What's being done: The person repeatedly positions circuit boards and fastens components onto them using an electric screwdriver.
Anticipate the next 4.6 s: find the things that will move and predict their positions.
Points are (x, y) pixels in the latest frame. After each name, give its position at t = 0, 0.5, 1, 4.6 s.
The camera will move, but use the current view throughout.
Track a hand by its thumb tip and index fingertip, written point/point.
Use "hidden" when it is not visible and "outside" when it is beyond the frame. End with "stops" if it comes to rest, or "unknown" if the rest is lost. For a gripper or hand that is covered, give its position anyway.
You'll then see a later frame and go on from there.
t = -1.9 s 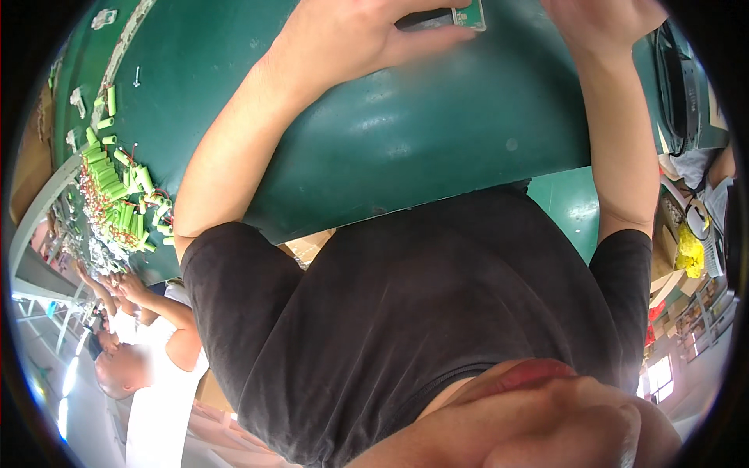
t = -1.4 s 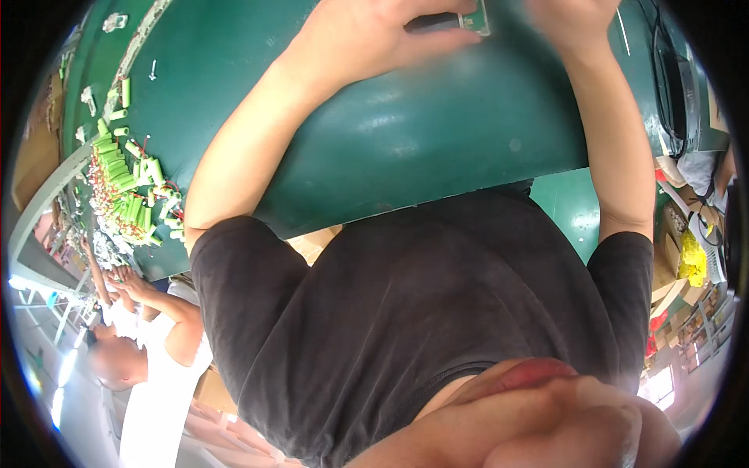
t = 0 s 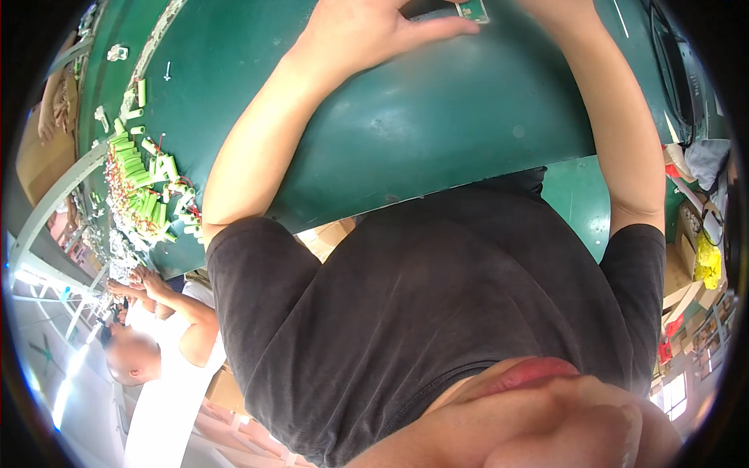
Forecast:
left hand: (460, 30)/outside outside outside (430, 22)/outside

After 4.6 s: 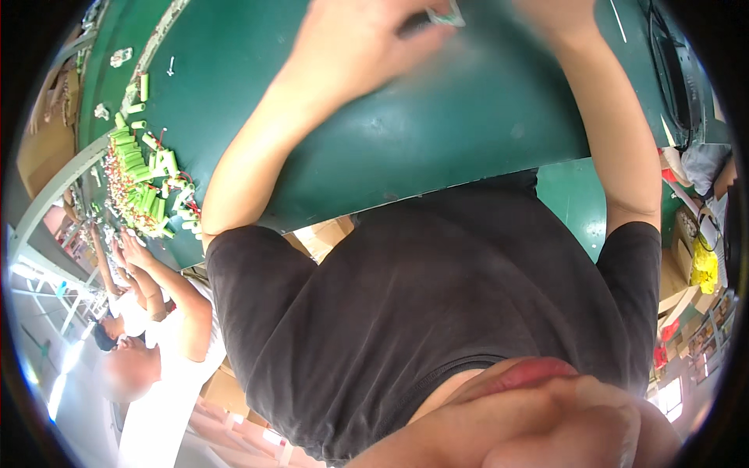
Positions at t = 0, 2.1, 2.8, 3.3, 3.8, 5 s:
left hand: (439, 20)/outside (454, 23)/outside (455, 26)/outside outside unknown

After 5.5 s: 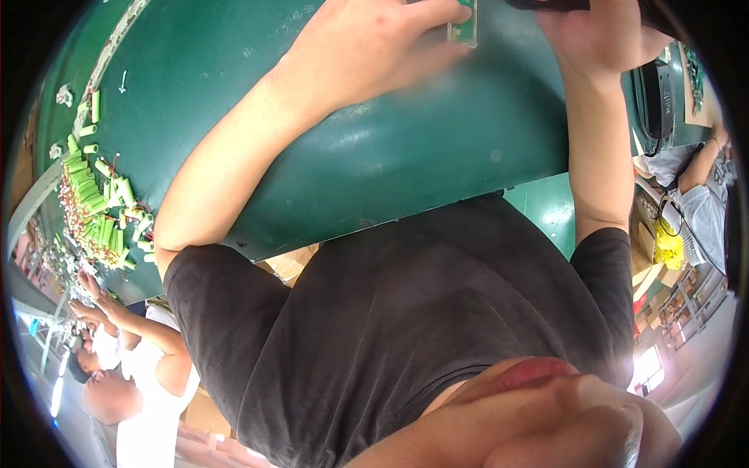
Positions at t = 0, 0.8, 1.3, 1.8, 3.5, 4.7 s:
black electric screwdriver: (573, 5) outside outside hidden hidden hidden
green circuit board in clear housing: (463, 20) outside outside hidden hidden hidden
left hand: (449, 47)/(461, 15) outside outside unknown

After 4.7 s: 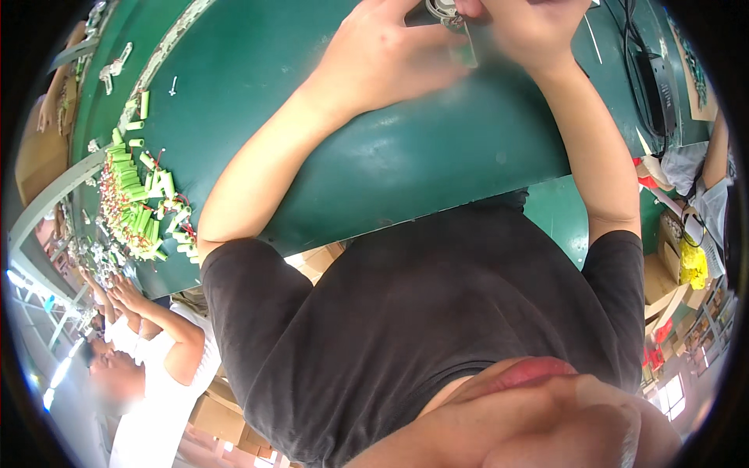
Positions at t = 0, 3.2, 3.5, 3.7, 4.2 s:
black electric screwdriver: hidden hidden hidden (483, 15) outside
green circuit board in clear housing: hidden (449, 60) (453, 54) (449, 42) hidden
left hand: (455, 63)/(462, 32) (435, 69)/(439, 45) (442, 71)/(446, 41) (450, 68)/(457, 33) outside

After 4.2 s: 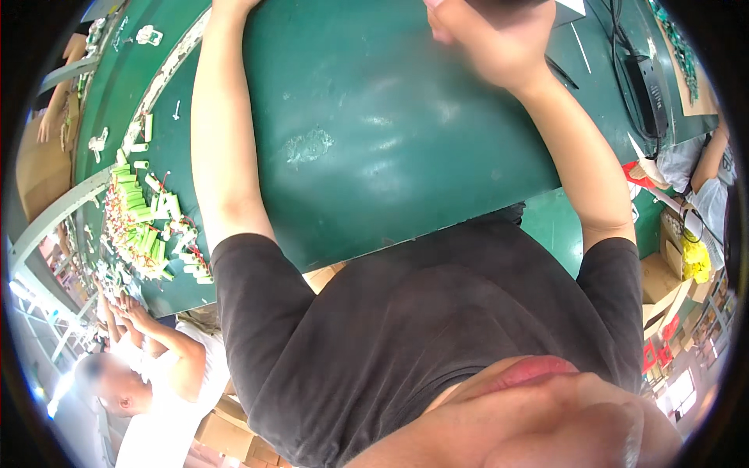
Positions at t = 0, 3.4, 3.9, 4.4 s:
green circuit board in clear housing: hidden (403, 66) (402, 56) (435, 53)
left hand: outside (435, 88)/(434, 61) (433, 91)/(433, 61) (441, 98)/(444, 69)

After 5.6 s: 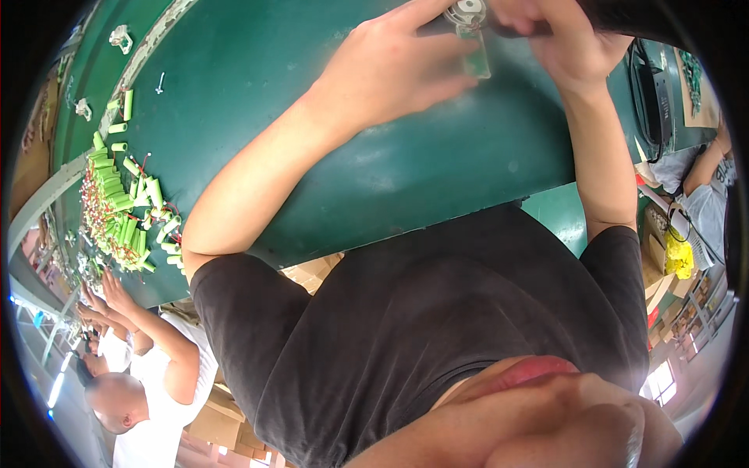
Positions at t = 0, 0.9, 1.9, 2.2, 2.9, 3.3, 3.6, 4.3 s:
black electric screwdriver: (626, 16) (602, 0) outside outside (594, 28) (603, 28) hidden hidden
green circuit board in clear housing: hidden hidden hidden outside (466, 36) (475, 50) stops
left hand: (465, 72)/(475, 42) (467, 77)/(472, 46) outside outside (464, 59)/(471, 32) (470, 93)/(478, 61) (469, 86)/(476, 54) (470, 85)/(472, 54)

